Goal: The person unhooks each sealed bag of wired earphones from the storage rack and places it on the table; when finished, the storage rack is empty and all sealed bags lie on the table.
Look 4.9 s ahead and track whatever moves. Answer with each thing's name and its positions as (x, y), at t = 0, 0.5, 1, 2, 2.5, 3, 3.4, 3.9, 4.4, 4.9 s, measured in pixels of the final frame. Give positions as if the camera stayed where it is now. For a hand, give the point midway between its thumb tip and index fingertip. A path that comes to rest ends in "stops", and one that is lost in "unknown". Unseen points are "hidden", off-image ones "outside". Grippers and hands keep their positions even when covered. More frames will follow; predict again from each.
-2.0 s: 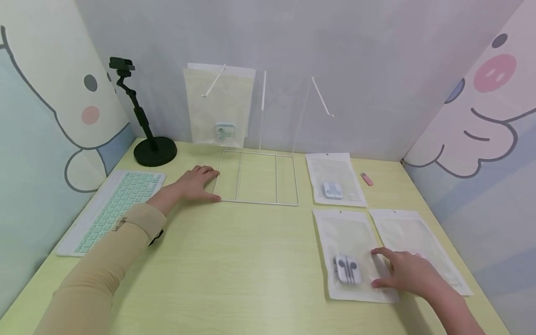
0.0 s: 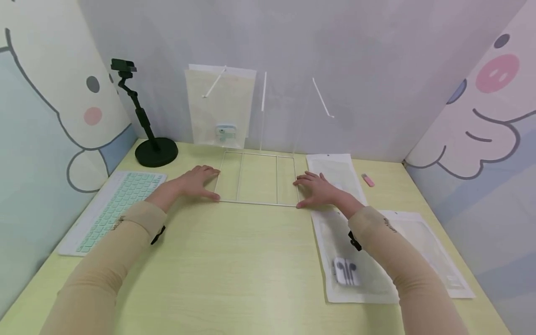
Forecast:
sealed bag with light blue earphones: (219, 110) (219, 110) (219, 110) (215, 112) (212, 116) (202, 120) (198, 122) (195, 124) (192, 127) (185, 133)
left hand: (217, 184) (199, 128) (194, 107) (199, 125) (192, 129) (173, 123) (173, 126) (169, 127) (167, 130) (158, 138)

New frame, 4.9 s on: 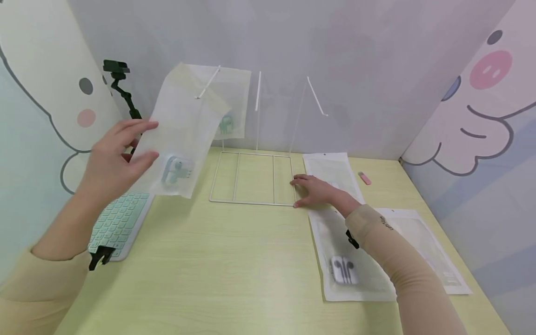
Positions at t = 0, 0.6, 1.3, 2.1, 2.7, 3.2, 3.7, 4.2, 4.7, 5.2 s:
sealed bag with light blue earphones: (179, 134) (164, 140) (160, 145) (187, 161) (216, 210) (227, 233) (241, 251) (257, 262) (269, 264) (269, 264)
left hand: (151, 139) (136, 146) (128, 153) (154, 171) (198, 211) (213, 233) (218, 248) (234, 262) (244, 268) (246, 238)

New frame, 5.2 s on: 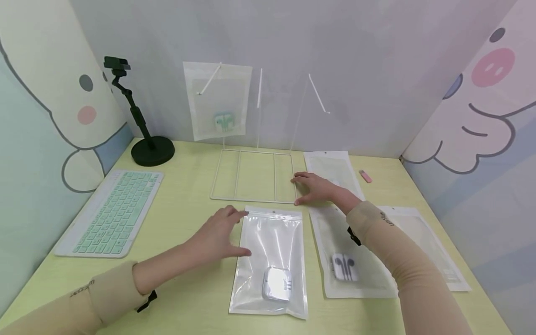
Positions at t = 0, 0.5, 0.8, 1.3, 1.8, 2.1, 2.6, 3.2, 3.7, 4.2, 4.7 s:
sealed bag with mint green earphones: (218, 101) (218, 101) (218, 101) (218, 101) (220, 100) (219, 102) (215, 103) (212, 106) (205, 108) (204, 110) (199, 114)
left hand: (248, 236) (217, 150) (197, 118) (194, 111) (196, 116) (196, 118) (194, 119) (193, 125) (183, 123) (179, 122) (169, 126)

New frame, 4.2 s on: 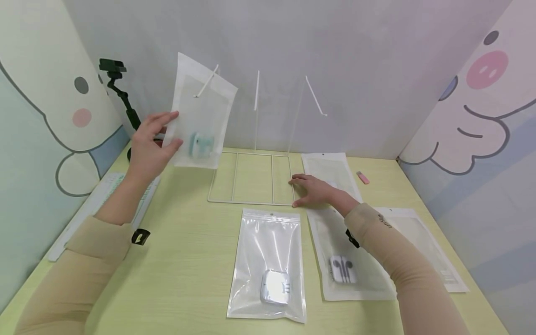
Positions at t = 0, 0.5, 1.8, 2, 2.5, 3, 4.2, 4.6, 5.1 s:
sealed bag with mint green earphones: (199, 114) (193, 118) (165, 127) (161, 131) (152, 135) (147, 136) (162, 183) (175, 216) (189, 238)
left hand: (176, 125) (166, 128) (125, 137) (120, 141) (111, 146) (104, 149) (120, 186) (139, 212) (160, 229)

